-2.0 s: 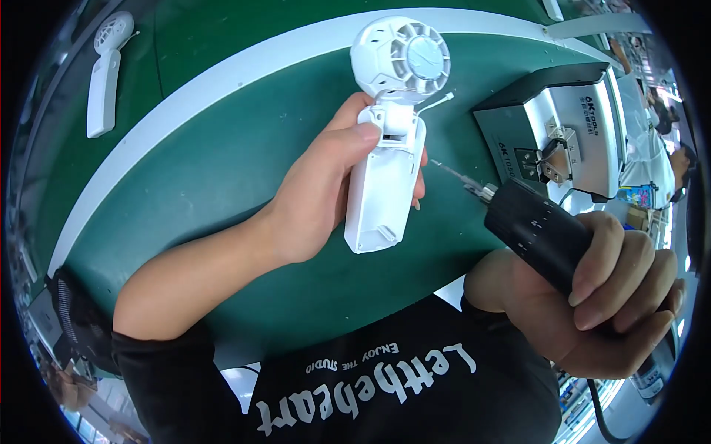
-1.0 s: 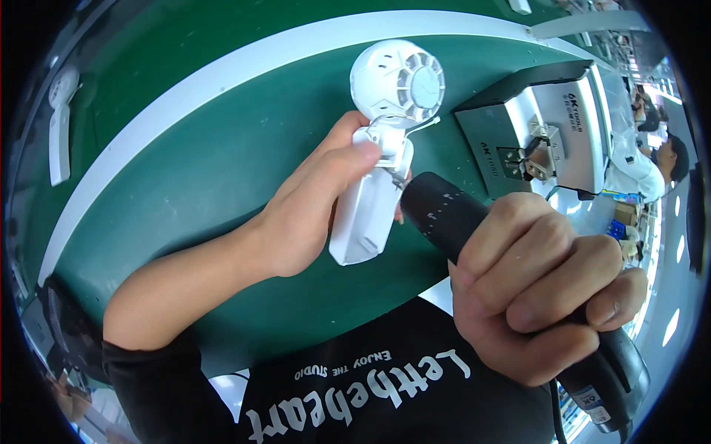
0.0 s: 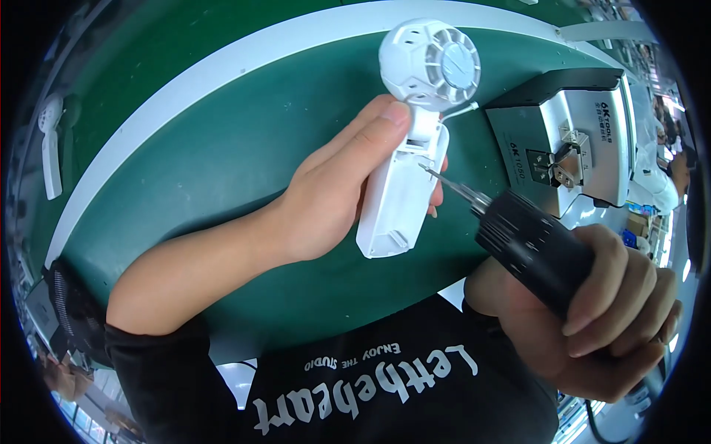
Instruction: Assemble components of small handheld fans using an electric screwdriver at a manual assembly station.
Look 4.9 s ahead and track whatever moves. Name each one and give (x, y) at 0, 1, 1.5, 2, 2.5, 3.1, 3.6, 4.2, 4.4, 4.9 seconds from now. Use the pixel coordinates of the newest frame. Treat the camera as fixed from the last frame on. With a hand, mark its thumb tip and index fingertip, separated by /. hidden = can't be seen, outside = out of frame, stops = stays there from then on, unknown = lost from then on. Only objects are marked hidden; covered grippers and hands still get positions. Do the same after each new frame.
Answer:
black electric screwdriver: (561, 272) (532, 251) (555, 346) (619, 294) (624, 287) (616, 263) (616, 265) (638, 220) (638, 228) (633, 186)
white handheld fan: (414, 139) (419, 136) (437, 153) (122, 21) (59, 87) stops
white handheld fan: hidden hidden outside outside outside (631, 57) (464, 48) (461, 92) (447, 94) (461, 90)
left hand: (390, 98)/(443, 123) (409, 104)/(448, 122) (432, 122)/(426, 107) (147, 20)/(118, 39) outside (354, 35)/(442, 28) (378, 71)/(423, 59) (414, 88)/(414, 98) (410, 97)/(409, 107) (397, 79)/(424, 90)
right hand: (653, 362)/(644, 341) (632, 367)/(630, 330) (571, 413)/(593, 378) (645, 314)/(654, 297) (645, 304)/(654, 284) (651, 296)/(660, 265) (661, 309)/(666, 282) (674, 229)/(673, 218) (667, 233)/(671, 223) (665, 171)/(662, 166)

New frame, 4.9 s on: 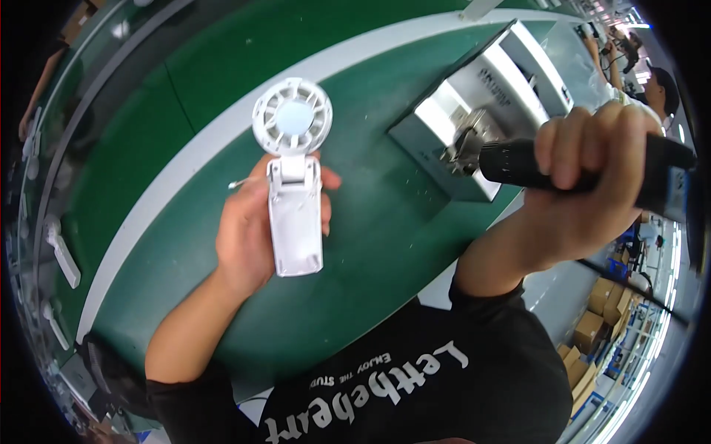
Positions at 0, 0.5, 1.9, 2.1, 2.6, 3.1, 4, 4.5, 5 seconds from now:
black electric screwdriver: (583, 169) (479, 249) (577, 199) (557, 185) (483, 254) (439, 240) (577, 245) (598, 185) (558, 173)
white handheld fan: (294, 178) (336, 181) (323, 179) (322, 182) (328, 183) (334, 183) (101, 145) (68, 223) (68, 223)
left hand: (266, 173)/(315, 154) (311, 181)/(363, 154) (309, 198)/(344, 152) (306, 204)/(344, 155) (295, 178)/(365, 147) (311, 189)/(373, 152) (112, 129)/(93, 142) (190, 141)/(162, 140) (263, 28)/(199, 31)
right hand: (630, 125)/(623, 119) (589, 295)/(576, 281) (650, 227)/(632, 234) (630, 174)/(612, 190) (599, 315)/(588, 304) (560, 294)/(533, 286) (627, 268)/(633, 244) (645, 181)/(646, 163) (613, 140)/(608, 128)

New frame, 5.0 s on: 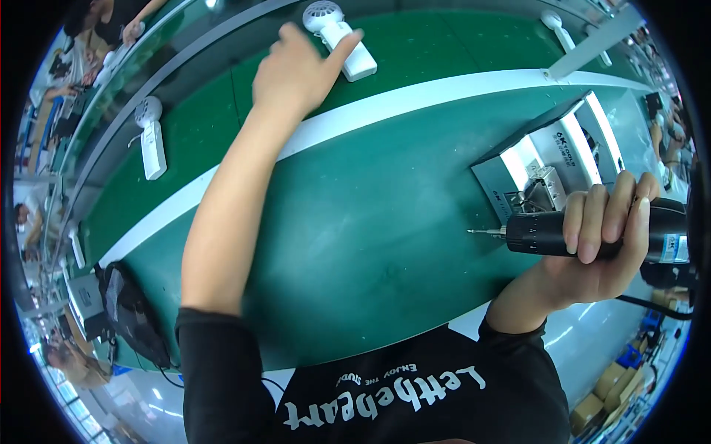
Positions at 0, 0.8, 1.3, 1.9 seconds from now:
black electric screwdriver: (589, 234) (579, 249) (590, 240) (580, 205)
white handheld fan with blue center: (341, 41) (375, 176) (244, 87) (226, 98)
left hand: (350, 51)/(291, 38) (350, 190)/(411, 167) (262, 86)/(221, 71) (397, 154)/(383, 151)
right hand: (645, 204)/(641, 192) (643, 255)/(631, 257) (627, 234)/(624, 223) (620, 196)/(612, 199)

